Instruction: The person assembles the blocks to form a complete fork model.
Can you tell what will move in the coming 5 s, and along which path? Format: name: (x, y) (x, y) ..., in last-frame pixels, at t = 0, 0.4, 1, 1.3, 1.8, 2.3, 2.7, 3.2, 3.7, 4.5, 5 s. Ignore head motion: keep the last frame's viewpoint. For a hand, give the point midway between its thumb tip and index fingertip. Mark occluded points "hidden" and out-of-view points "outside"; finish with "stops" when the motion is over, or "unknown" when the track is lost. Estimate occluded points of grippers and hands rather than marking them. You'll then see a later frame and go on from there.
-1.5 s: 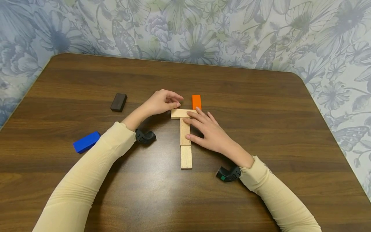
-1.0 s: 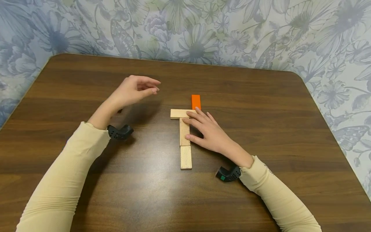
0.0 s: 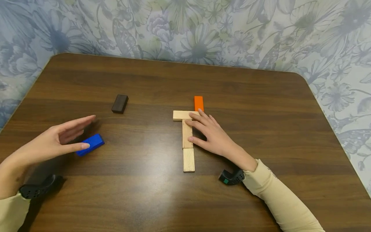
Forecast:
blue block: (90, 145) (90, 145) (90, 145) (90, 145) (90, 142) (89, 141) (92, 137) (102, 125) (146, 103) (186, 93) (186, 99)
left hand: (88, 130) (94, 141) (94, 142) (89, 144) (82, 142) (78, 142) (78, 133) (88, 118) (136, 93) (179, 83) (181, 90)

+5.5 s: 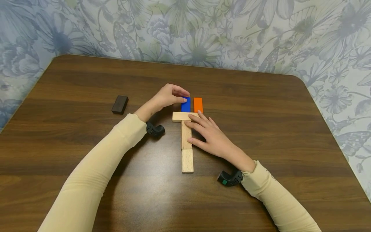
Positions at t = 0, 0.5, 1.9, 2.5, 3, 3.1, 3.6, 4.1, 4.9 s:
dark brown block: (120, 104) (120, 104) (120, 104) (120, 105) (124, 102) (125, 102) (124, 101) (124, 100) (123, 96)
left hand: (183, 98) (183, 100) (111, 91) (114, 107) (121, 103) (123, 102) (120, 100) (116, 99) (113, 91)

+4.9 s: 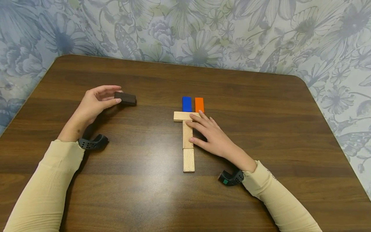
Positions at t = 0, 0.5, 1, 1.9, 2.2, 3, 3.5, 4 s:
dark brown block: (125, 99) (124, 96) (142, 85) (171, 93) (172, 101) (174, 105) stops
left hand: (116, 94) (114, 87) (132, 75) (165, 85) (169, 90) (174, 94) (176, 97) unknown

